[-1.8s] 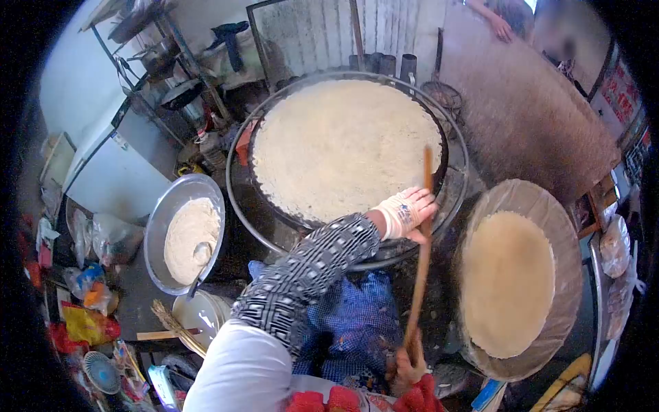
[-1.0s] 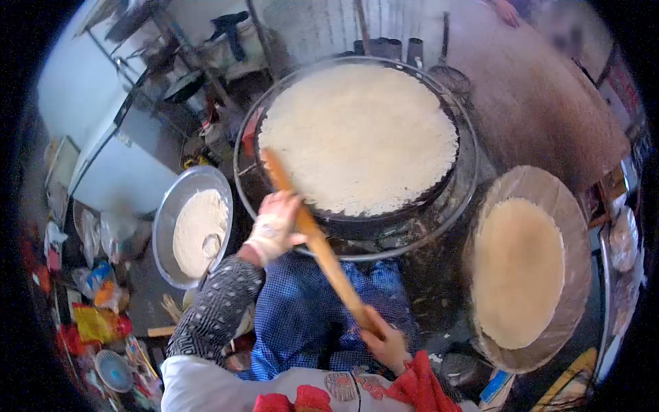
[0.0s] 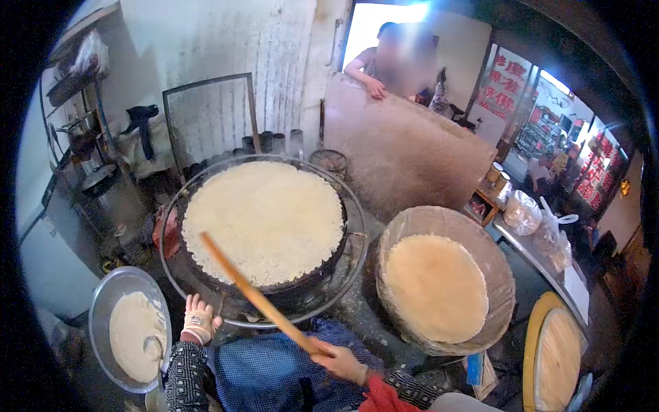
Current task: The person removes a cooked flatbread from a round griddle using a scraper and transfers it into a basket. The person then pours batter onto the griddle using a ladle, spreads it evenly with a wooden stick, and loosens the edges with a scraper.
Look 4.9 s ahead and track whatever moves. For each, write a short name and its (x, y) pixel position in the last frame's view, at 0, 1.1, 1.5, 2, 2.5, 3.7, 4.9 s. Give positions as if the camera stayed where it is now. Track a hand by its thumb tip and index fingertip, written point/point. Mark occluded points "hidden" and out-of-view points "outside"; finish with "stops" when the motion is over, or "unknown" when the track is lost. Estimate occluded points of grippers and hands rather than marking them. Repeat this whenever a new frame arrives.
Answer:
long wooden spreading stick: (263, 301) (342, 283) (287, 256) (225, 309) (298, 289) (287, 274) (276, 322)
left hand: (219, 320)/(209, 308) (336, 281)/(335, 246) (278, 252)/(273, 223) (217, 303)/(196, 273) (291, 283)/(285, 250) (278, 261)/(266, 245) (263, 317)/(243, 290)
right hand: (314, 360)/(314, 343) (363, 358)/(367, 340) (313, 303)/(314, 293) (282, 346)/(275, 324) (326, 354)/(328, 338) (316, 325)/(315, 313) (344, 375)/(337, 354)

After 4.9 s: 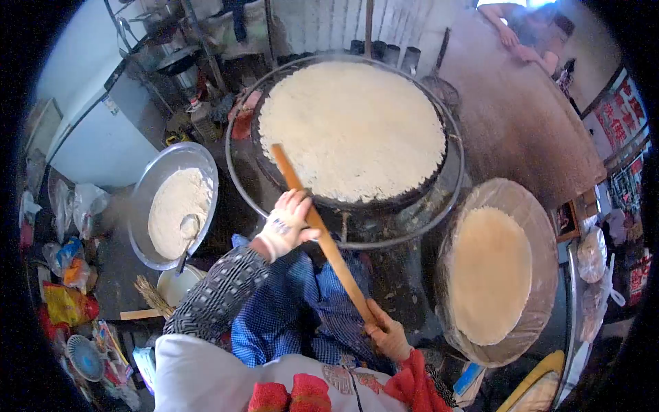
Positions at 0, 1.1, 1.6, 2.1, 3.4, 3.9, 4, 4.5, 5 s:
long wooden spreading stick: (327, 242) (256, 306) (201, 324) stops
blue scraper: (467, 379) (467, 379) (467, 379) (467, 379) (467, 379) (467, 379) (467, 379) (470, 374) (447, 353)
left hand: (317, 235)/(306, 197) (330, 280)/(319, 264) (280, 274)/(268, 257) (208, 266)/(193, 248) (265, 352)/(266, 340) unknown
right hand: (367, 328)/(372, 303) (283, 345)/(274, 326) (331, 343)/(333, 328) (423, 365)/(427, 362) (374, 389)/(380, 384) unknown

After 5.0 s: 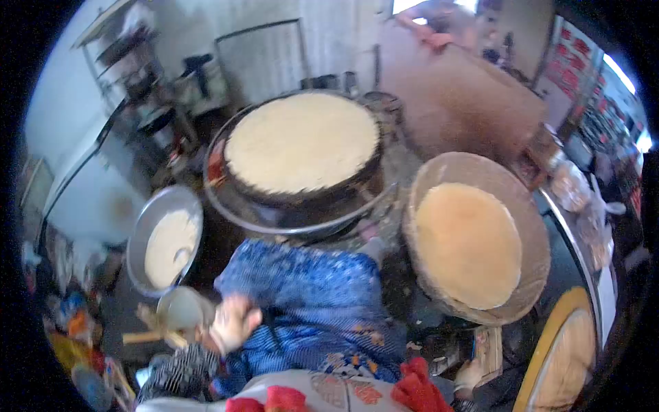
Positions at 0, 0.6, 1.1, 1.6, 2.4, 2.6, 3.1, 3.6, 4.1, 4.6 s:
blue scraper: (435, 312) (314, 227) (286, 194) (284, 198) (285, 195) (283, 195) (279, 187) (262, 183) (255, 187) (251, 191)
round rotating griddle with metal ring: (300, 161) (300, 161) (291, 168) (275, 156) (275, 156) (275, 156) (275, 156) (275, 156) (275, 156) (282, 161)
left hand: (261, 315)/(250, 306) (204, 234)/(195, 223) (212, 205)/(210, 204) (319, 271)/(320, 263) (245, 253)/(229, 241) (246, 249)/(230, 238) (255, 251)/(239, 238) (240, 248)/(222, 234) (185, 201)/(183, 182) (274, 238)/(273, 241)
right hand: (467, 361)/(473, 361) (332, 226)/(324, 215) (297, 189)/(293, 185) (297, 193)/(293, 188) (298, 191)/(294, 187) (297, 191)/(293, 185) (291, 180)/(288, 178) (275, 181)/(270, 177) (270, 183)/(264, 179) (266, 189)/(262, 186)

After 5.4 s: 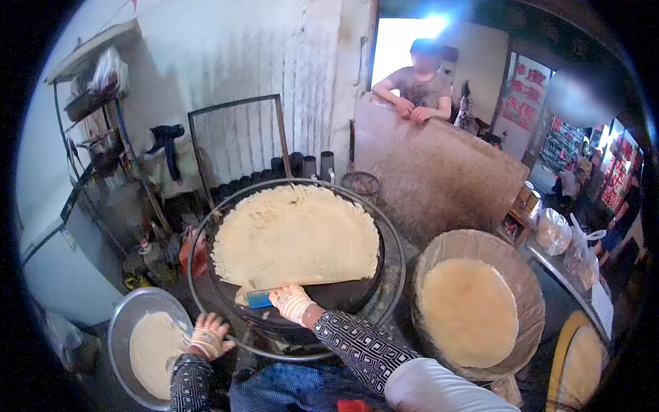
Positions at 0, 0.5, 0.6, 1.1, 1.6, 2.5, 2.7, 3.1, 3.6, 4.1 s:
blue scraper: (262, 299) (258, 294) (258, 293) (245, 277) (240, 277) (245, 262) (247, 255) (310, 247) (380, 234) (498, 383)
large thin pale flatbread: (295, 236) (287, 237) (285, 237) (280, 232) (284, 234) (294, 231) (296, 234) (299, 238) (288, 225) (288, 225)
left hand: (233, 344)/(224, 325) (312, 374)/(308, 357) (259, 349)/(253, 333) (341, 377)/(335, 359) (261, 351)/(253, 348) (299, 373)/(290, 359) (270, 362)/(260, 350) (286, 378)/(277, 367) (294, 376)/(286, 365) (305, 399)/(301, 391)
right hand: (280, 303)/(277, 295) (275, 298)/(269, 288) (274, 296)/(269, 285) (262, 281)/(260, 274) (257, 282)/(255, 273) (258, 269)/(257, 261) (263, 262)/(261, 253) (264, 265)/(267, 263) (388, 243)/(391, 243) (500, 389)/(501, 387)

